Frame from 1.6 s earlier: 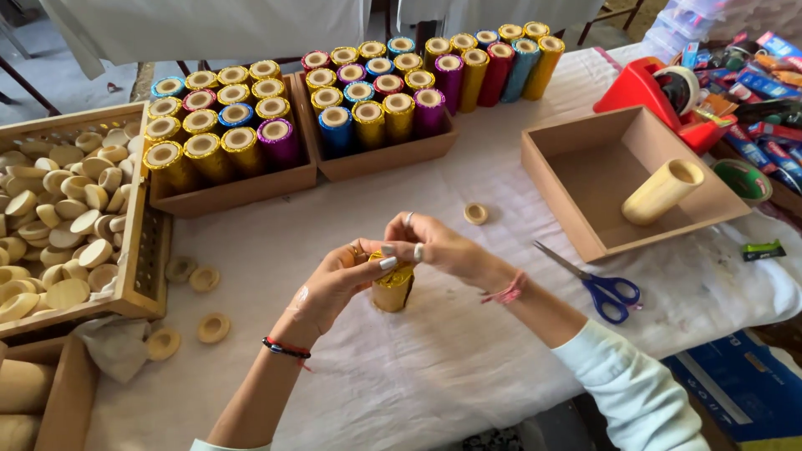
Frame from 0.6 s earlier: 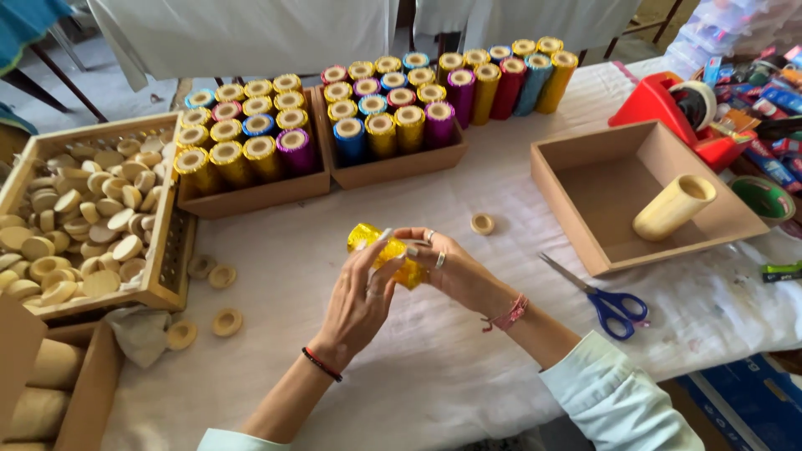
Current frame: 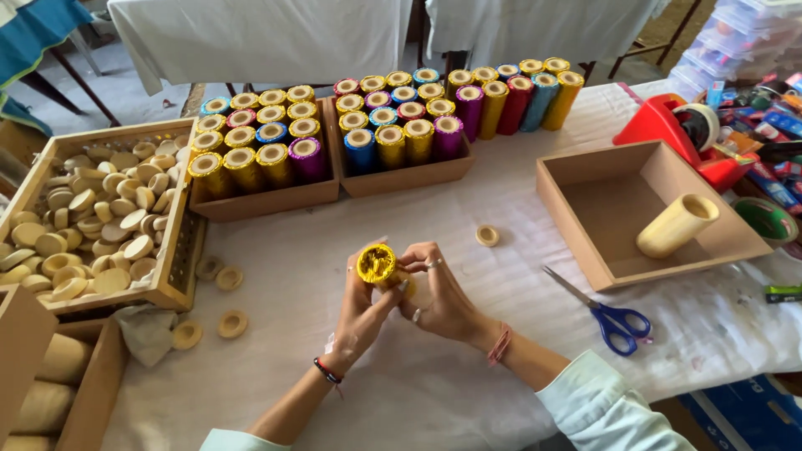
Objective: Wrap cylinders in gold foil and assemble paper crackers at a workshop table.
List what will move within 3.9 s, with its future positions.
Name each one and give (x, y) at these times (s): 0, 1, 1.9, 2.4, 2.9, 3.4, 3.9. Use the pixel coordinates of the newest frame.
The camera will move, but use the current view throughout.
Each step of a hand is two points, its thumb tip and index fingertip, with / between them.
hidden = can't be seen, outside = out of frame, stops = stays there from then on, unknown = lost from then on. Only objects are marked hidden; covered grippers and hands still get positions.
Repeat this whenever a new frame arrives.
gold foil-wrapped cylinder: (383, 271) (384, 290) (390, 287) (391, 288) (388, 286) stops
left hand: (401, 290)/(383, 242) (374, 285)/(387, 258) (392, 292)/(393, 276) (389, 295)/(388, 275) (375, 266)/(385, 239) (377, 271)/(399, 254) (381, 276)/(402, 258)
right hand: (396, 299)/(406, 257) (396, 305)/(395, 278) (406, 297)/(402, 268) (401, 299)/(402, 274) (398, 303)/(397, 284) (392, 306)/(395, 275) (394, 307)/(397, 275)

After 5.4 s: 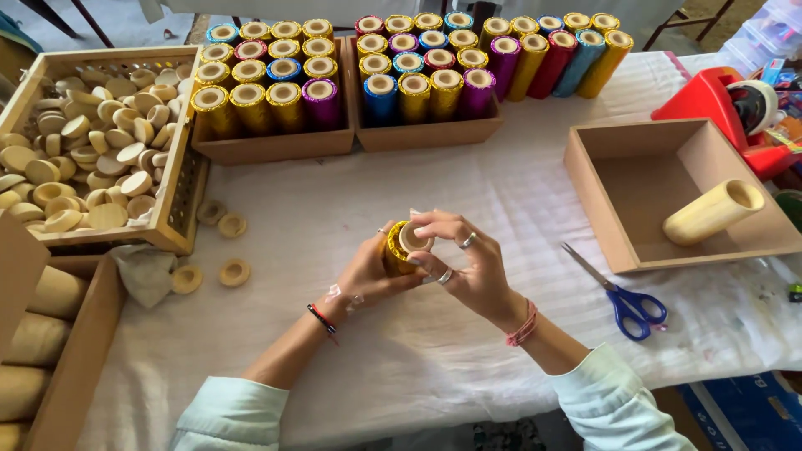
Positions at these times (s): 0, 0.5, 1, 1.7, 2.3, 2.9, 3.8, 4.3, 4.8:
gold foil-wrapped cylinder: (401, 249) (398, 251) (402, 250) (402, 252) (402, 250) (402, 250) (402, 236) (418, 266) (429, 237)
round wooden cap: (415, 237) (403, 241) (407, 240) (408, 242) (408, 240) (410, 240) (398, 209) (422, 223) (432, 213)
left hand: (425, 278)/(418, 234) (427, 278)/(419, 235) (427, 279)/(418, 232) (425, 280)/(419, 233) (425, 279)/(418, 233) (425, 278)/(420, 235) (420, 261)/(403, 208) (412, 286)/(429, 221) (429, 266)/(418, 220)
right hand: (411, 258)/(422, 233) (411, 259)/(405, 242) (422, 257)/(408, 242) (423, 264)/(411, 243) (438, 264)/(413, 240) (434, 266)/(412, 239) (440, 237)/(426, 197) (434, 244)/(416, 200) (424, 240)/(437, 188)

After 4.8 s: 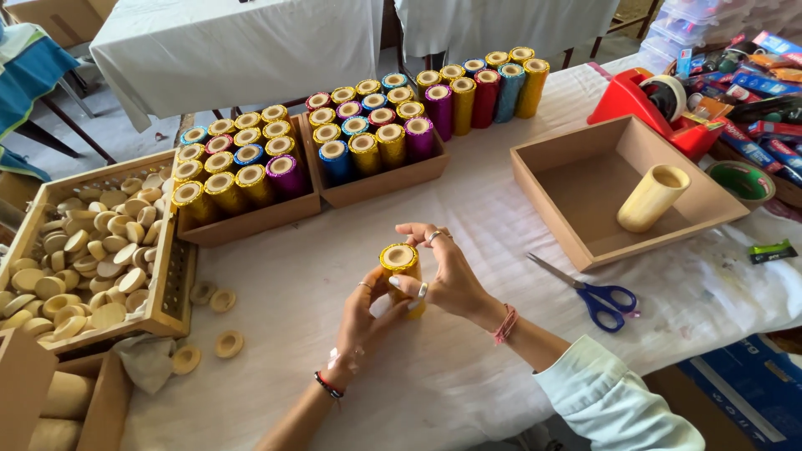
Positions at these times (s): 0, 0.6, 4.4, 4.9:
gold foil-wrapped cylinder: (403, 277) (408, 278) (548, 47) (548, 47)
round wooden cap: (399, 256) (413, 264) (549, 38) (549, 38)
left hand: (411, 304)/(394, 263) (410, 305)/(394, 256) (425, 290)/(426, 274) (402, 275)/(410, 248)
right hand: (397, 281)/(400, 232) (412, 293)/(396, 249) (569, 37)/(570, 14) (497, 99)/(490, 69)

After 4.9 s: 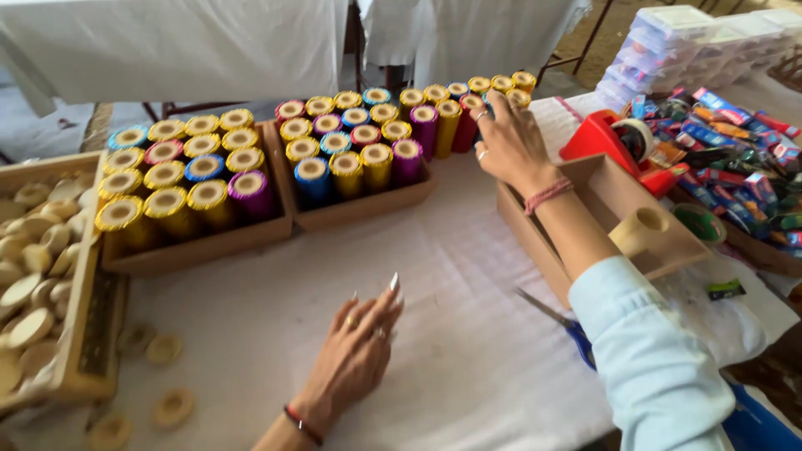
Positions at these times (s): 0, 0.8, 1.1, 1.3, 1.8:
small grey cloth: hidden outside outside (13, 442) (372, 357)
left hand: (388, 335)/(396, 305) (354, 328)/(343, 292) (155, 359)/(124, 381) (50, 438)/(40, 446) (330, 320)/(327, 326)
right hand: (482, 143)/(476, 112) (418, 281)/(405, 263) (414, 285)/(403, 265) (414, 285)/(403, 267) (375, 363)/(362, 293)

